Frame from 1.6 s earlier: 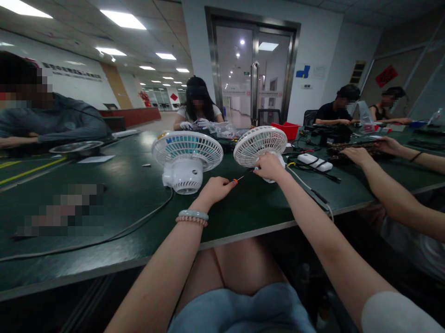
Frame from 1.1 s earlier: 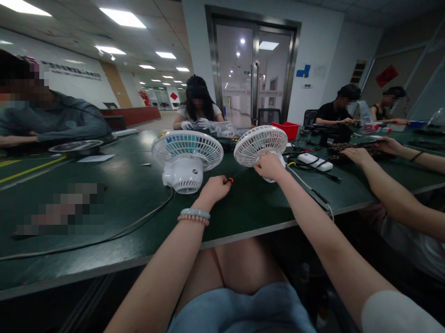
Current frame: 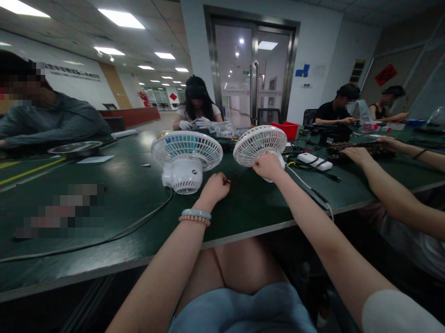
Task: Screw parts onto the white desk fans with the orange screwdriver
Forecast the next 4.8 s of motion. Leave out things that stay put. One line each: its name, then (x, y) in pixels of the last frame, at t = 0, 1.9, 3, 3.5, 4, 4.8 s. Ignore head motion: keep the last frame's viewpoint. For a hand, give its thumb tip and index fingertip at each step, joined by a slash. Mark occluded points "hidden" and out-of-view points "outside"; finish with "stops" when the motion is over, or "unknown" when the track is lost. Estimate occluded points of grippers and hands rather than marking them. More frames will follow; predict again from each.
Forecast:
orange and black screwdriver: (227, 180) (219, 190) stops
left hand: (227, 184)/(226, 181) (245, 171)/(242, 168) unknown
right hand: (255, 164)/(259, 166) (285, 157)/(289, 160) (278, 154)/(278, 159) (273, 150)/(272, 151) unknown

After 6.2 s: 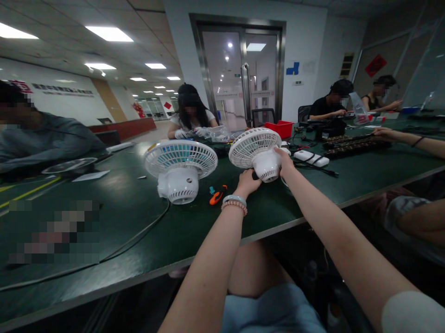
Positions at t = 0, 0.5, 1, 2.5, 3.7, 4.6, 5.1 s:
left hand: (260, 180)/(256, 172) (271, 181)/(259, 172) (272, 183)/(259, 175) (254, 181)/(255, 171) (208, 191)/(214, 180) (213, 201)/(219, 192) (212, 202)/(218, 195)

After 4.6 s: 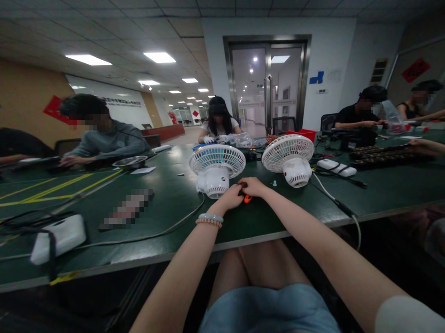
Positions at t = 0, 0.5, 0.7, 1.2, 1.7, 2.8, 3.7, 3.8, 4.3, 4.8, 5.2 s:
white desk fan with blue blades: (217, 167) (217, 167) (217, 167) (217, 167) (217, 167) (219, 169) (227, 169) stops
left hand: (242, 196)/(246, 189) (241, 197)/(245, 191) (242, 197)/(246, 192) (241, 196)/(246, 191) (242, 196)/(248, 190) (222, 176)/(199, 173) (228, 178)/(204, 170) stops
right hand: (244, 190)/(237, 185) (244, 191)/(239, 189) (245, 191)/(240, 190) (245, 193)/(241, 191) (245, 193)/(243, 191) (247, 184)/(245, 182) (243, 180)/(240, 176) (242, 180)/(240, 177) (240, 181)/(238, 176) stops

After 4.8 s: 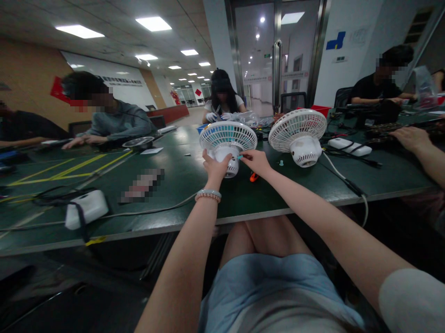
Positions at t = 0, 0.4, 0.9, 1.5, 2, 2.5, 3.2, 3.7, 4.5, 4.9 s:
left hand: (230, 156)/(206, 151) (230, 156)/(206, 151) (230, 156)/(206, 152) (230, 156)/(206, 152) (230, 156)/(207, 152) (236, 163)/(236, 154) stops
right hand: (242, 159)/(240, 155) (240, 158)/(238, 155) (239, 159)/(236, 155) (238, 159)/(235, 155) (237, 159)/(235, 155) (237, 159)/(234, 155) (244, 172)/(245, 167) (251, 174)/(247, 172) stops

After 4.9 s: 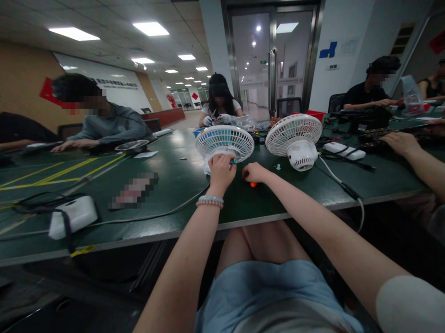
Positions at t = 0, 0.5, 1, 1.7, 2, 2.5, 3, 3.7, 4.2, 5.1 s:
orange and black screwdriver: (253, 184) (253, 184) (253, 184) (253, 184) (253, 184) (253, 184) (253, 184) (253, 184) (254, 184) (267, 155)
right hand: (248, 180)/(243, 180) (245, 171)/(240, 170) (241, 159)/(236, 153) (239, 159)/(235, 154) (238, 160)/(233, 156) (237, 161)/(233, 157) (238, 160)/(234, 157) (241, 163)/(238, 163) (245, 183)/(248, 178) (273, 156)/(269, 152)

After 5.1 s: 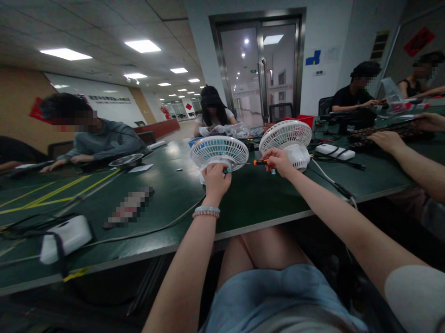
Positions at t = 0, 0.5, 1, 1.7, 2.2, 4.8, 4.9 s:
right hand: (267, 162)/(264, 159) (264, 165)/(261, 162) (261, 166)/(259, 164) (261, 158)/(262, 158) (268, 149)/(261, 153) (263, 154)/(262, 154) (263, 153)/(262, 154)

